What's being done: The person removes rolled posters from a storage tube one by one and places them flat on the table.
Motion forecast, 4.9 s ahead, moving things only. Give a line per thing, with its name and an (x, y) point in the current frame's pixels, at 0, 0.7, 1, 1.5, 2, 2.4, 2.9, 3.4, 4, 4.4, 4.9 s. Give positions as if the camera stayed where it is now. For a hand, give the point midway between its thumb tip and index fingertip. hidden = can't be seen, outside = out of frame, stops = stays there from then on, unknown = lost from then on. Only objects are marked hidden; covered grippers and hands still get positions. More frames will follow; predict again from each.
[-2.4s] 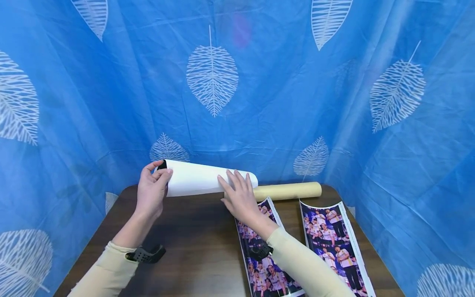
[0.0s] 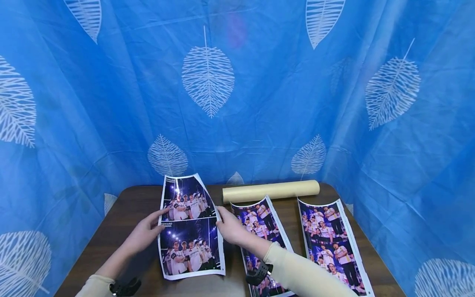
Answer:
photo poster with white back: (190, 227) (191, 248) (190, 248) (190, 246) (192, 247) stops
left hand: (167, 218) (171, 241) (170, 243) (167, 243) (169, 238) (168, 239) (168, 240) (169, 243) (172, 257) (171, 269) (170, 271)
right hand: (216, 214) (220, 244) (221, 244) (220, 240) (219, 234) (216, 228) (217, 229) (220, 236) (218, 251) (219, 261) (219, 263)

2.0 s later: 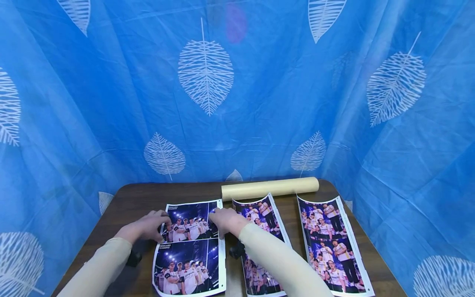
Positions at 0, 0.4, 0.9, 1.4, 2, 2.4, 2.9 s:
left hand: (168, 237) (167, 238) (167, 239) (167, 242) (170, 255) (169, 268) (169, 270)
right hand: (218, 232) (215, 226) (216, 227) (219, 234) (217, 249) (218, 260) (218, 261)

